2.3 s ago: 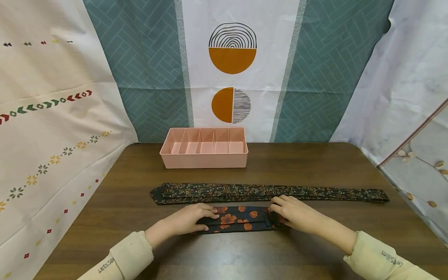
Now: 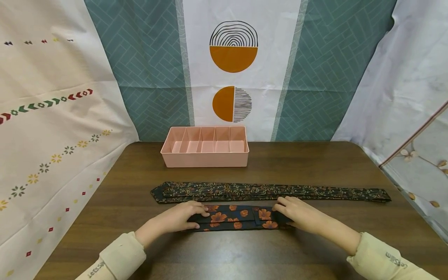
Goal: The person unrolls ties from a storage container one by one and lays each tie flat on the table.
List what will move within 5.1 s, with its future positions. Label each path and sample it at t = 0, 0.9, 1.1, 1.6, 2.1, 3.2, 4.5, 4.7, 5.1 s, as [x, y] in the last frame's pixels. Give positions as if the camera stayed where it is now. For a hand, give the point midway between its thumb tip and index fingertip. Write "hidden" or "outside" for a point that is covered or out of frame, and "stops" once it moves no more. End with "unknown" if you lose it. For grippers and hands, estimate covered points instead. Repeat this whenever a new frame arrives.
navy tie with orange flowers: [237, 218] [234, 218] [233, 217] [232, 217] [231, 217] [228, 217] [224, 217] stops
left hand: [201, 222] [198, 224] [197, 224] [195, 225] [190, 225] [187, 223] [178, 223] [180, 220] [189, 218]

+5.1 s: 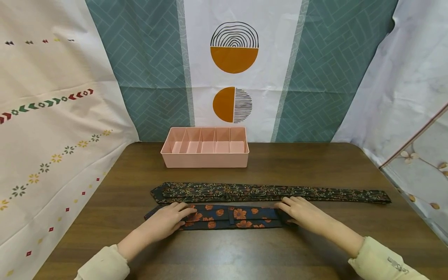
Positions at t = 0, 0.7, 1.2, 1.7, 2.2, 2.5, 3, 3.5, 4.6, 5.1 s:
navy tie with orange flowers: [223, 217] [224, 217] [224, 216] [224, 215] [226, 215] [226, 215] [227, 215] [228, 215] [231, 215] [234, 215]
right hand: [279, 216] [279, 216] [285, 215] [287, 215] [290, 210] [290, 212] [291, 214] [292, 215] [304, 216] [307, 214]

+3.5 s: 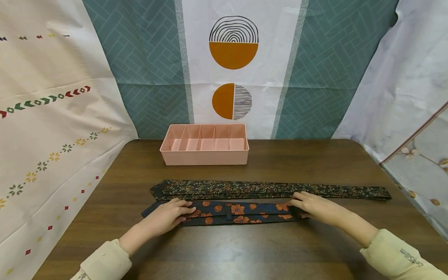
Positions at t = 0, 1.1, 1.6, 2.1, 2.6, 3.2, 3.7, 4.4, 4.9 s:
navy tie with orange flowers: [228, 213] [232, 213] [234, 213] [235, 213] [237, 213] [239, 213] [241, 212] stops
right hand: [293, 212] [304, 213] [308, 212] [309, 212] [314, 214] [316, 214] [320, 216] [323, 215] [323, 212]

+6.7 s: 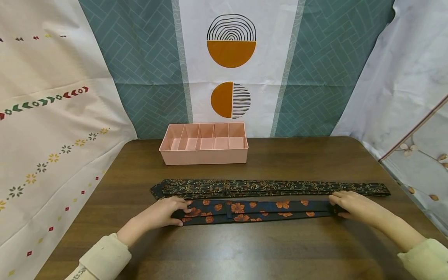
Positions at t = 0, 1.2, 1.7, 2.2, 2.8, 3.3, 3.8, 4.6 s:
navy tie with orange flowers: [247, 211] [249, 212] [250, 211] [251, 212] [252, 211] [254, 211] [255, 211] [258, 211]
right hand: [334, 213] [341, 213] [342, 212] [343, 210] [345, 210] [350, 211] [352, 211] [356, 210]

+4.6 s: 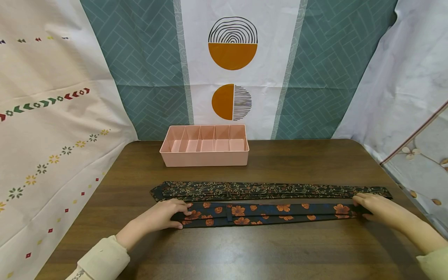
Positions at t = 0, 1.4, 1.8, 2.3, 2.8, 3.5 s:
right hand: [358, 214] [366, 212] [368, 213] [374, 215] [366, 204] unknown

